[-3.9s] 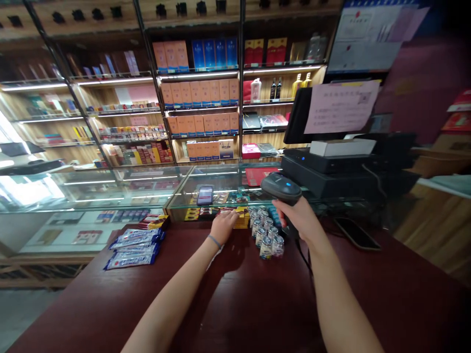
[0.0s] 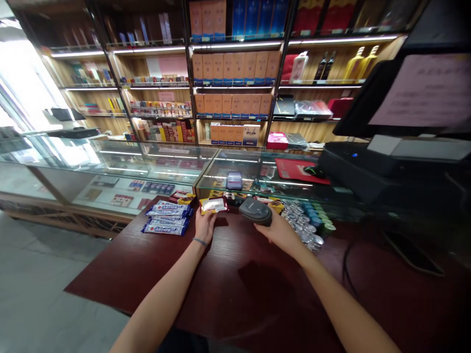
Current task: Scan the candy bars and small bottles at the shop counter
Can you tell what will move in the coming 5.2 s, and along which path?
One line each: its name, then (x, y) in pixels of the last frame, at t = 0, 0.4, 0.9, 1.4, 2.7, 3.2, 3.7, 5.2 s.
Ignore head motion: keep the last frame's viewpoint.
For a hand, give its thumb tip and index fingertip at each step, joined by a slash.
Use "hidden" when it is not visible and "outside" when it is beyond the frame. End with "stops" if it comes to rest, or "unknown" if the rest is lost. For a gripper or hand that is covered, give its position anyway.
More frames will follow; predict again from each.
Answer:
black handheld barcode scanner: (256, 212) (305, 194) (358, 189) (360, 188) (242, 219) (251, 215) (259, 210) (295, 194)
yellow and red candy packet: (213, 206) (234, 195) (280, 203) (279, 202) (276, 205) stops
yellow and red candy packet: (186, 198) (186, 198) (186, 198) (186, 198) (186, 198) (193, 199) (203, 195) (227, 193)
left hand: (211, 209)/(205, 204) (230, 196)/(226, 190) (277, 208)/(282, 204) (278, 212)/(286, 205) (199, 207)/(194, 196) (199, 207)/(198, 202) (206, 199)/(208, 193) (226, 195)/(221, 192)
right hand: (255, 224)/(255, 209) (296, 205)/(298, 200) (340, 199)/(350, 209) (341, 200)/(351, 209) (238, 230)/(241, 226) unknown

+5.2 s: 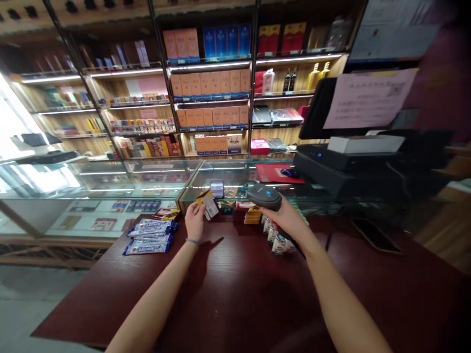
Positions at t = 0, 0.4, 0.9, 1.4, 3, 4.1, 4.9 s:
black handheld barcode scanner: (264, 197) (301, 189) (313, 186) (285, 192) hidden (264, 198) (291, 190)
yellow and red candy packet: (208, 204) (253, 201) (258, 205) (255, 209) stops
blue and white candy bar: hidden hidden hidden (155, 231) (184, 222) (227, 226) (242, 227)
left hand: (205, 206)/(202, 203) (250, 206)/(251, 205) (263, 214)/(263, 209) (238, 214)/(239, 205) (181, 217)/(181, 216) (221, 232)/(226, 227) (250, 237)/(250, 230)
right hand: (260, 209)/(263, 198) (292, 200)/(299, 199) (301, 196)/(310, 199) (274, 203)/(283, 212) unknown

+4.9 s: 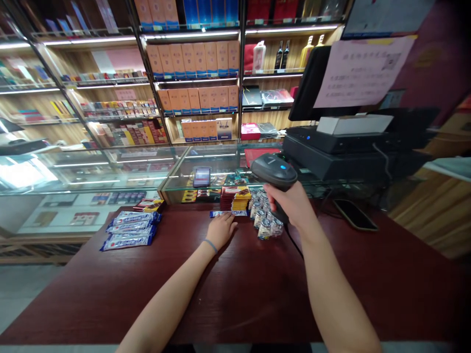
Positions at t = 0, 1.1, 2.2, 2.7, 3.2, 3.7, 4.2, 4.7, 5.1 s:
black handheld barcode scanner: (274, 174) (203, 219) (207, 216) (211, 215) (226, 199) (250, 182) (252, 181) (232, 193) (203, 221)
blue and white candy bar: (133, 227) (110, 232) (148, 213) (177, 219) (188, 210) (225, 224) (229, 219) stops
left hand: (236, 223)/(237, 216) (137, 232)/(143, 220) (162, 208)/(162, 206) (187, 217)/(188, 207) (188, 218)/(192, 207) (226, 229)/(231, 224) (233, 228)/(236, 219) (201, 221)/(205, 213) (138, 237)/(144, 227)
right hand: (262, 185)/(271, 195) (200, 234)/(201, 224) (206, 229)/(203, 214) (213, 229)/(212, 214) (224, 211)/(226, 195) (244, 196)/(248, 188) (247, 195)/(250, 186) (225, 208)/(226, 197) (203, 235)/(200, 221)

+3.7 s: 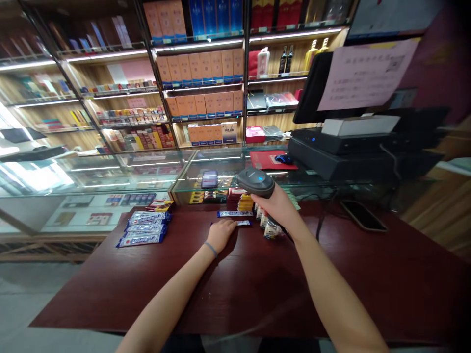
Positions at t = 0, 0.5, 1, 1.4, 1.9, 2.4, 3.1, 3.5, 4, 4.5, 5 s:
black handheld barcode scanner: (256, 182) (258, 181) (239, 193) (212, 219) (207, 231) (212, 222) (217, 217) (222, 209) (250, 186) (256, 183) (236, 198)
blue and white candy bar: hidden hidden (143, 229) (143, 229) (142, 232) (152, 218) (188, 211) (190, 211) (230, 224) (239, 225) (242, 226)
left hand: (233, 229)/(238, 224) (240, 228)/(243, 219) (209, 220)/(212, 213) (151, 234)/(156, 225) (149, 236)/(155, 227) (155, 222)/(156, 214) (187, 214)/(187, 207) (188, 214)/(188, 207) (221, 229)/(229, 224) (236, 229)/(245, 225) (232, 228)/(238, 218)
right hand: (251, 195)/(254, 188) (253, 194)/(256, 186) (233, 206)/(233, 196) (212, 233)/(209, 219) (208, 244)/(203, 229) (211, 234)/(208, 218) (220, 230)/(217, 216) (223, 222)/(222, 207) (245, 198)/(247, 187) (251, 195)/(253, 186) unknown

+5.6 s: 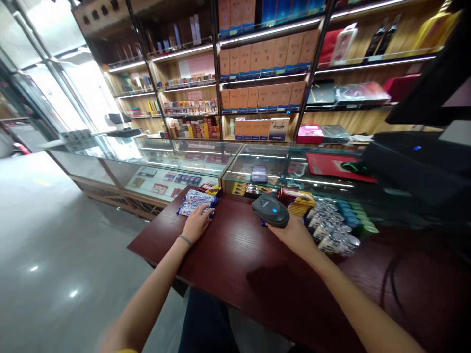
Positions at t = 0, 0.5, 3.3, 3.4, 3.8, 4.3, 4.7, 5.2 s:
black handheld barcode scanner: (271, 211) (252, 228) hidden (318, 211) (278, 222) (260, 239) (266, 232) (274, 226)
blue and white candy bar: (195, 211) (194, 215) (285, 219) stops
blue and white candy bar: hidden hidden (198, 207) (198, 207) (198, 207) (197, 209) (208, 198) (241, 205)
left hand: (210, 218)/(215, 210) (200, 218)/(202, 214) (276, 215)/(283, 210) (262, 212)/(268, 206) (210, 212)/(214, 206) (198, 213)/(203, 208) (207, 204)/(209, 201) (241, 203)/(242, 204)
right hand: (269, 223)/(267, 208) (253, 240)/(250, 225) unknown

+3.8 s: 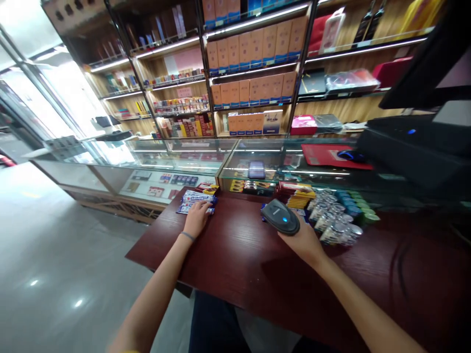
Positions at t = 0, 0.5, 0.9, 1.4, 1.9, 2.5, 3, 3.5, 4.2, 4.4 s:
black handheld barcode scanner: (280, 218) (262, 237) (269, 229) (276, 222) (280, 221) (329, 199) hidden hidden (269, 229) (265, 234)
blue and white candy bar: (196, 207) (196, 210) (206, 199) (241, 203) (242, 203) (284, 209) (289, 212) (287, 216) stops
left hand: (209, 213)/(214, 206) (197, 215)/(202, 209) (205, 205)/(208, 201) (241, 201)/(242, 202) (241, 204)/(243, 201) (269, 214)/(275, 209) (284, 218)/(293, 219) (257, 207)/(263, 201) (198, 204)/(202, 194) (196, 205)/(202, 197)
right hand: (279, 229)/(280, 214) (268, 245)/(265, 232) (272, 240)/(271, 226) (276, 234)/(277, 215) (279, 233)/(281, 216) (318, 209)/(326, 198) unknown

